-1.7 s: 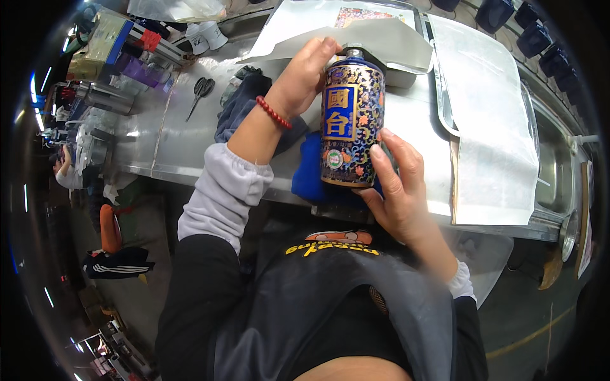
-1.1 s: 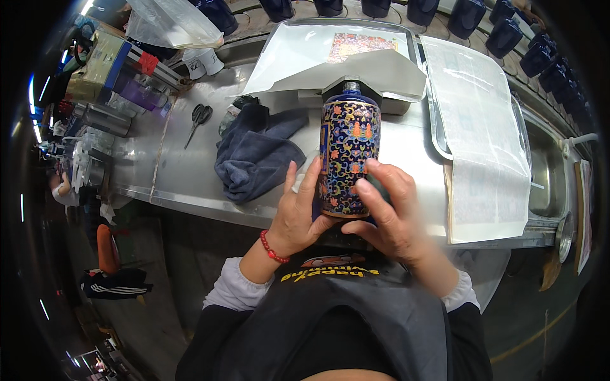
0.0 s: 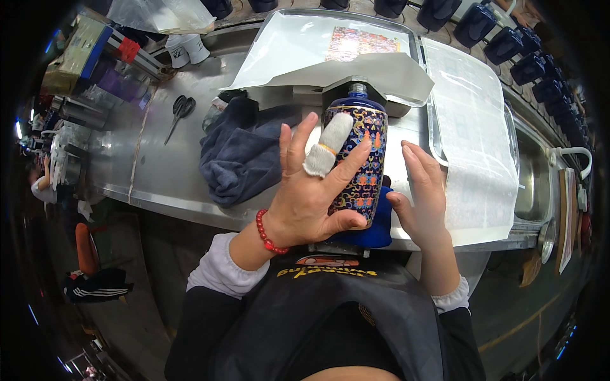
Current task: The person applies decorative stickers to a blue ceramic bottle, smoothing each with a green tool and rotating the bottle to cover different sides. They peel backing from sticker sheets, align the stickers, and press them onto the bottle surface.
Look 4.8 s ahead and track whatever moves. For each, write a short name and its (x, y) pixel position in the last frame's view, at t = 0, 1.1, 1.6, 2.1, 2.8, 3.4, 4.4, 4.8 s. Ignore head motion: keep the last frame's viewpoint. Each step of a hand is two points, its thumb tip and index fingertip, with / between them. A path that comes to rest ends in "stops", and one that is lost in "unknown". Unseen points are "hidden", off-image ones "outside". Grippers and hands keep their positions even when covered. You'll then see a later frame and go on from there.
green scraper card: hidden hidden hidden (349, 138) (384, 150) (373, 124) (371, 232) (388, 181)
left hand: (370, 229)/(359, 150) (345, 209)/(359, 147) (364, 225)/(364, 144) (356, 238)/(329, 161) (353, 225)/(323, 156) (352, 229)/(320, 158) (350, 242)/(332, 177) unknown
right hand: (384, 192)/(404, 149) (373, 194)/(387, 152) (384, 191)/(385, 157) (352, 125)/(363, 107) (391, 129)/(389, 125) (368, 116)/(372, 101) (376, 236)/(375, 224) (378, 186)/(379, 172)

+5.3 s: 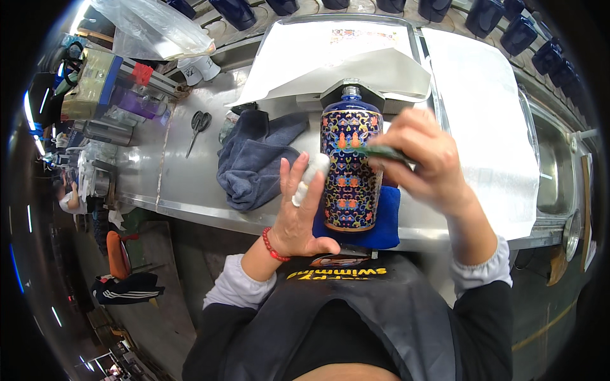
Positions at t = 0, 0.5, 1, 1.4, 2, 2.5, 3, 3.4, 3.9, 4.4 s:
green scraper card: (381, 152) (407, 165) (411, 172) (411, 177) (381, 197) (392, 222) (397, 210) (398, 219) (386, 235) (373, 231)
left hand: (340, 256)/(323, 169) (341, 163)/(367, 127) (343, 193)/(369, 157) (340, 245)/(369, 208) (327, 240)/(350, 189) (343, 275)/(352, 222) (353, 269)/(360, 224) (345, 215)/(326, 169) (348, 216)/(325, 159) (353, 224)/(323, 163)
right hand: (371, 160)/(370, 146) (409, 154)/(405, 155) (414, 163)/(412, 161) (415, 166)/(412, 161) (384, 203)/(379, 190) (386, 227)/(387, 211) (392, 213)/(400, 199) (391, 220)/(389, 207) (394, 243)/(379, 238) (385, 227)/(374, 221)

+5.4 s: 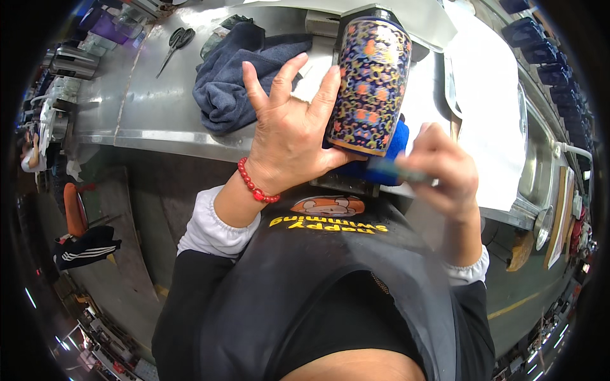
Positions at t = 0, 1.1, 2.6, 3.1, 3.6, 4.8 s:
blue bottle with ornate stickers: (370, 84) (365, 87) (152, 249) (161, 255) (185, 260) (210, 258)
left hand: (356, 154)/(329, 72) (341, 11)/(359, 28) (111, 241)/(108, 225) (133, 258)/(129, 243) (154, 255)/(151, 238) (174, 247)/(174, 235)
right hand: (403, 183)/(398, 161) (391, 159)/(412, 120) (261, 187)/(214, 184) (209, 250)/(172, 264) (213, 252)/(178, 256) (194, 240)/(176, 221)

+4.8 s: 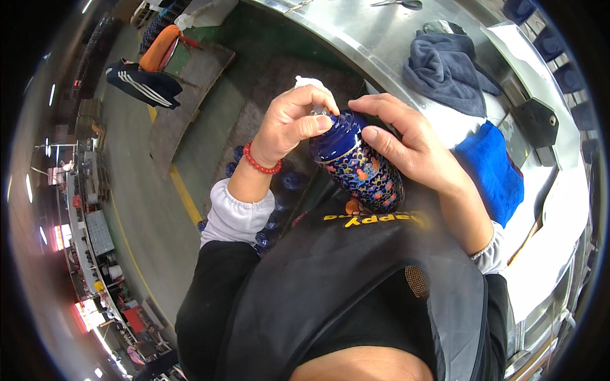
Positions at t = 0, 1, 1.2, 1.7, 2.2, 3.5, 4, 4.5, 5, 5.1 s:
blue bottle with ornate stickers: (356, 160) (256, 138) (254, 133) (233, 136) (231, 147) hidden hidden hidden hidden hidden
left hand: (330, 121)/(336, 114) (249, 132)/(243, 132) (243, 132)/(238, 134) (219, 137)/(216, 139) (222, 146)/(218, 149) (432, 83)/(436, 71) (436, 67)/(438, 53) (563, 143)/(569, 92) (545, 126)/(544, 142) (546, 125)/(544, 140)
right hand: (366, 132)/(355, 105) (410, 87)/(403, 65) (414, 95)/(406, 59) (422, 93)/(423, 55) (430, 95)/(426, 56) unknown

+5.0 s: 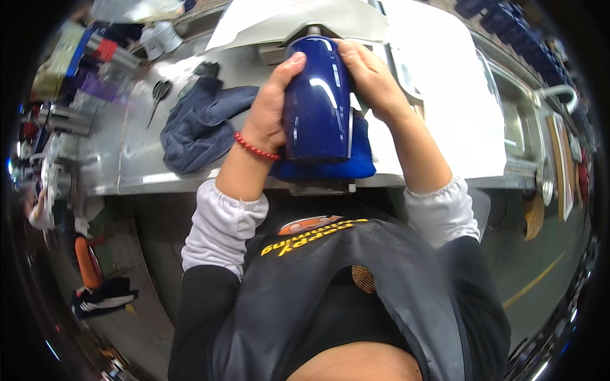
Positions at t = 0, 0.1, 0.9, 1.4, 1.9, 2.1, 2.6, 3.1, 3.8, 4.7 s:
plain blue ceramic bottle: (316, 100) (318, 96) (294, 82) stops
white cover paper sheet: (453, 86) (453, 86) (453, 86) (453, 86) (453, 86) (453, 86) (453, 86) (453, 86) (460, 126) (458, 127)
left hand: (299, 55)/(322, 62) (300, 52)/(322, 59) (433, 178)/(428, 168) (425, 173)/(427, 166) (422, 173)/(428, 169) (423, 174)/(428, 168) (421, 174)/(429, 170) (423, 172)/(430, 166) (431, 169)/(439, 163) (426, 169)/(433, 166)
right hand: (340, 46)/(327, 45) (341, 47)/(333, 39) (469, 177)/(472, 166) (465, 183)/(469, 171) (466, 184)/(471, 172) (465, 184)/(471, 172) (466, 185)/(471, 173) (466, 184)/(472, 173) (435, 176)/(440, 169) (438, 176)/(442, 170)

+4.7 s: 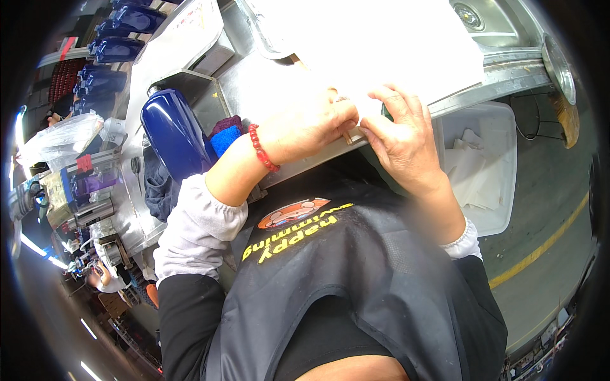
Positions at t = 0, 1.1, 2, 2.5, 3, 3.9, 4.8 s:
green scraper card: hidden (418, 119) hidden hidden (447, 101) (471, 184) hidden
white cover paper sheet: (376, 48) outside outside outside outside hidden hidden
left hand: (345, 129)/(348, 122) (347, 10)/outside outside unknown
right hand: (370, 127)/(369, 119) (401, 133)/(399, 118) (425, 113)/(424, 98) (428, 110)/(427, 93) (429, 97)/(440, 53) (488, 178)/(490, 172) outside

